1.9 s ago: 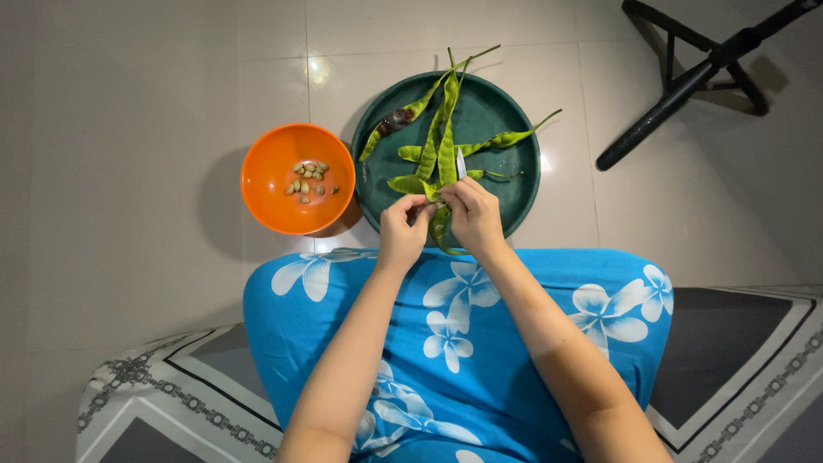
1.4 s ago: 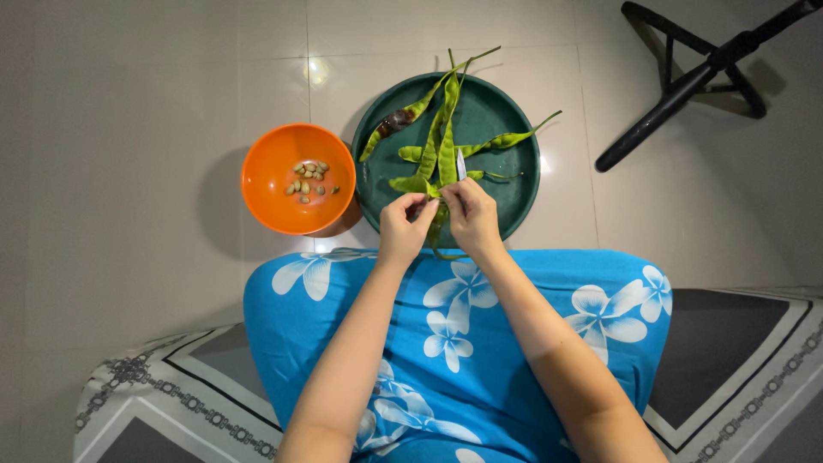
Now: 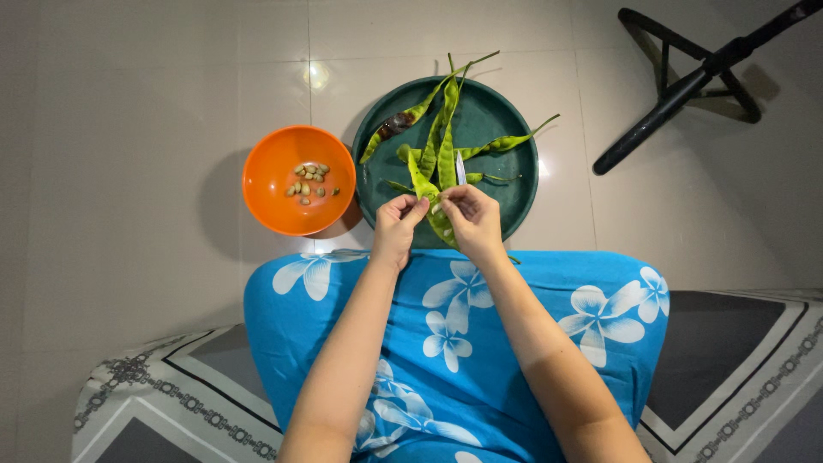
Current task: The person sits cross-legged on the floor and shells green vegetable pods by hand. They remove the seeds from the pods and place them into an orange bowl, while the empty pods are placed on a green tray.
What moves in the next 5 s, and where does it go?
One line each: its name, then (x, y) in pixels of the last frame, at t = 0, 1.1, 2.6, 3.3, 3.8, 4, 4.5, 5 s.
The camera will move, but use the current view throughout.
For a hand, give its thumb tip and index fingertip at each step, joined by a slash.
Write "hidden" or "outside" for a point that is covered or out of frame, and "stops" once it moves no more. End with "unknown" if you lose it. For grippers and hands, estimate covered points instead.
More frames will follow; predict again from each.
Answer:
split green bean pod: (433, 206) (454, 184) (432, 194) (454, 183) (442, 177) (442, 183) (427, 181) (422, 180)
right hand: (442, 202)/(444, 197) (451, 195)/(459, 188) (446, 204)/(446, 205) (448, 197)/(449, 198) (438, 200)/(440, 199) (428, 208)/(439, 197) (441, 203)/(441, 194) (435, 208)/(432, 198)

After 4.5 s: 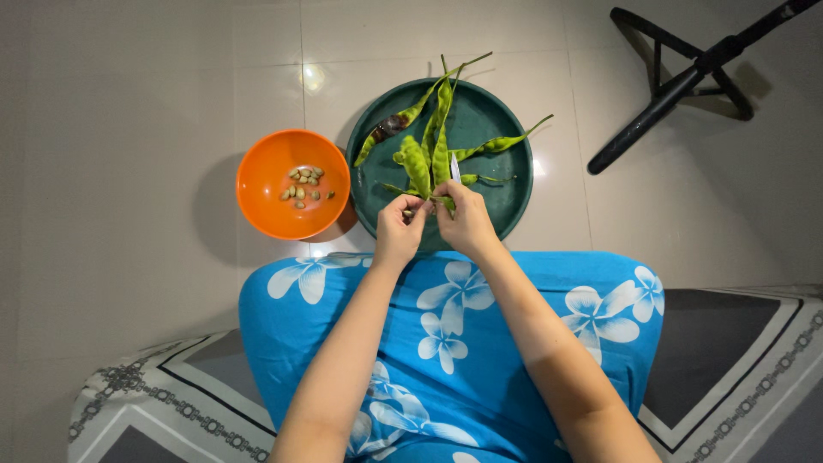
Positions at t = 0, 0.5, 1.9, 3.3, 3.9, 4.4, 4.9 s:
split green bean pod: (424, 183) (419, 182) (442, 191) (439, 195) (421, 180) (350, 175) (313, 190)
first handful of pale green seeds: (408, 213) (402, 210) (406, 214) hidden hidden (404, 197) (375, 197)
left hand: (430, 204)/(428, 211) (431, 203)/(420, 211) (436, 211)/(429, 195) (417, 193)/(423, 198) (411, 186)/(429, 178) (348, 179)/(358, 179) (311, 186)/(311, 182)
right hand: (439, 204)/(438, 195) (432, 209)/(430, 199) (439, 207)/(440, 190) (449, 192)/(453, 184) (456, 181)/(440, 189) (407, 182)/(400, 184) (354, 154)/(344, 154)

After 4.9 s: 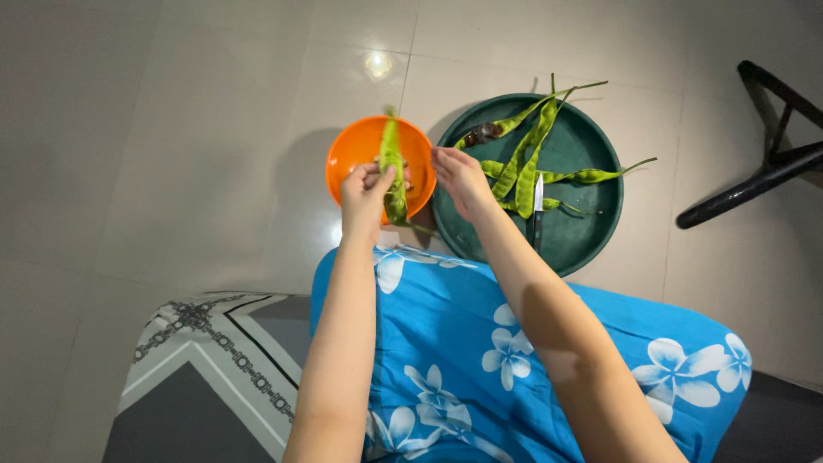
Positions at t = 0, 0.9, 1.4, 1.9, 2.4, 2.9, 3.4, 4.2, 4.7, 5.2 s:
split green bean pod: (392, 174) (496, 212) (493, 221) (491, 227) (488, 221) (486, 212) (490, 207) (494, 195) (505, 194) (505, 206)
first handful of pale green seeds: (451, 192) (399, 180) stops
left hand: (392, 169)/(391, 165) (501, 221)/(503, 206) (497, 226)/(498, 210) (490, 212)/(489, 215) (481, 205)/(482, 207) (477, 204)/(479, 207) (485, 201)/(485, 204) (484, 201)/(486, 200) (504, 211)/(492, 202) (492, 200)/(495, 202)
right hand: (439, 146)/(426, 144) (511, 221)/(515, 203) (511, 215)/(509, 208) (504, 218)/(502, 212) (502, 211)/(499, 205) (501, 206)/(501, 200) (501, 213)/(503, 205) (509, 203)/(511, 197) (511, 206)/(532, 193) (517, 208)/(533, 194)

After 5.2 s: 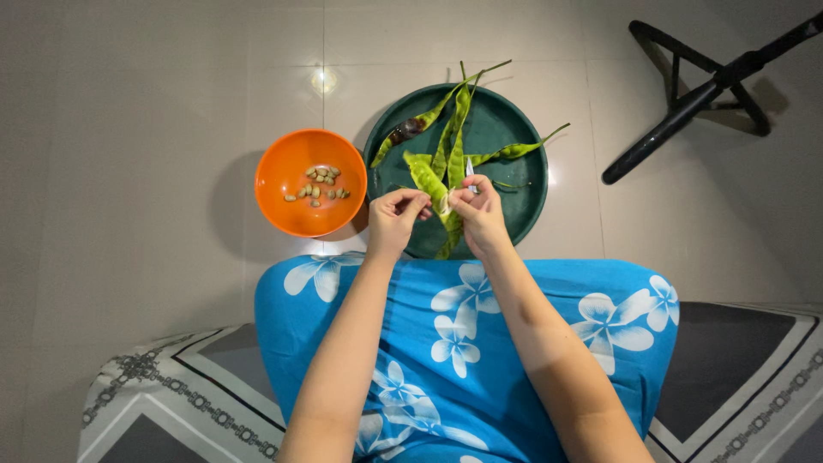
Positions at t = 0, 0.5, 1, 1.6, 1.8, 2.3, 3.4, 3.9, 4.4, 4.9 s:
split green bean pod: (440, 199) (441, 199) (438, 190) (435, 195) (435, 198) (434, 204) (444, 212) (445, 213) (450, 213) (447, 199)
left hand: (425, 196)/(429, 197) (435, 204)/(430, 198) (415, 191)/(425, 193) (423, 190)/(422, 197) (420, 192)/(425, 199) (415, 191)/(420, 199) (425, 196)/(425, 199) (422, 192)/(428, 198) (440, 204)/(433, 208) (421, 201)/(427, 199)
right hand: (451, 199)/(464, 183) (446, 202)/(459, 189) (447, 197)/(451, 180) (446, 197)/(445, 195) (445, 197)/(442, 195) (434, 211)/(436, 197) (437, 205)/(440, 195) (440, 207)/(440, 197) (444, 208)/(442, 201) (454, 201)/(452, 191)

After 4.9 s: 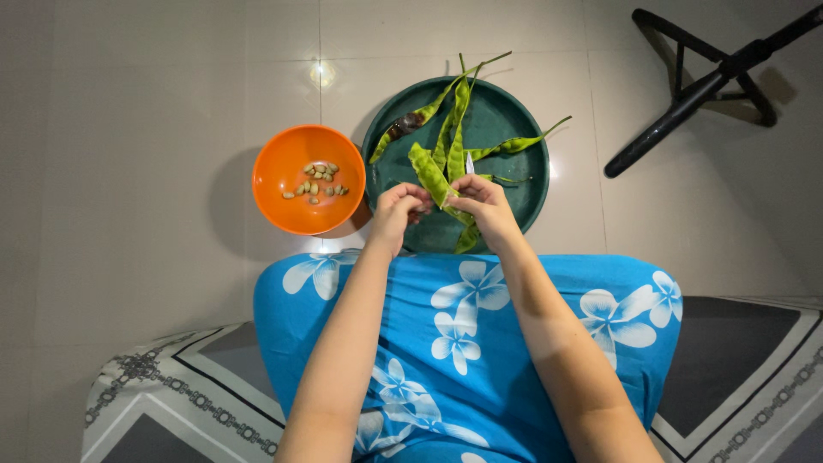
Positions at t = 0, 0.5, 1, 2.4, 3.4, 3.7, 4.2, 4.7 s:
left hand: (420, 198)/(426, 196) (424, 189)/(428, 195) (423, 194)/(431, 201) (436, 209)/(433, 201) (434, 203)/(430, 195) (430, 198)/(426, 194) (428, 196)/(433, 201) (436, 202)/(430, 202)
right hand: (453, 199)/(451, 189) (441, 201)/(439, 201) (439, 211)/(439, 203) (444, 202)/(448, 192) (442, 196)/(444, 194) (434, 202)/(443, 195) (445, 201)/(448, 201) (444, 195)/(452, 183)

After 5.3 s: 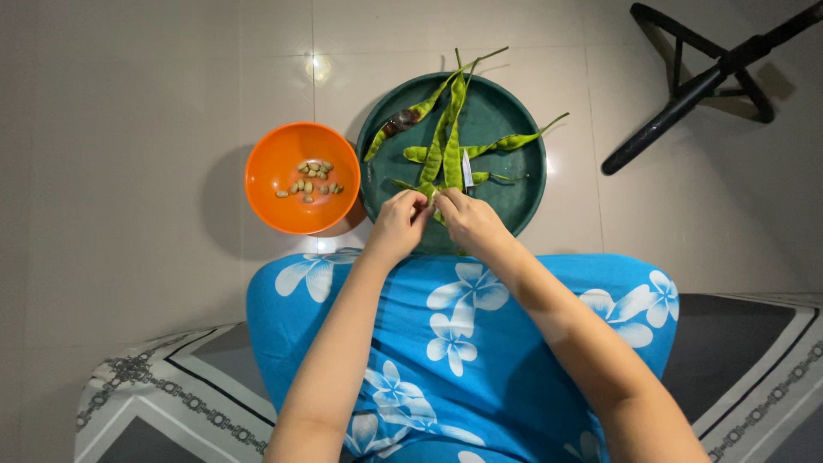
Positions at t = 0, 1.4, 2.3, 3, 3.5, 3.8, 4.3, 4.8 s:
split green bean pod: (436, 206) (445, 208) (454, 213) (457, 208) (440, 196) (435, 194) (428, 186) (425, 182)
second handful of pale green seeds: hidden (409, 205) (414, 207) (361, 191) (333, 182) (334, 183) stops
left hand: (430, 209)/(424, 203) (428, 198)/(427, 196) (433, 203)/(432, 197) (442, 186)/(438, 185) (323, 166)/(331, 160) (299, 151)/(324, 161) (416, 176)/(413, 160) (424, 181)/(423, 164)
right hand: (447, 216)/(437, 199) (442, 190)/(443, 184) (446, 194)/(441, 189) (447, 187)/(444, 179) (439, 179)/(433, 168) (432, 185)/(426, 174) (427, 181)/(425, 168) (431, 177)/(430, 160)

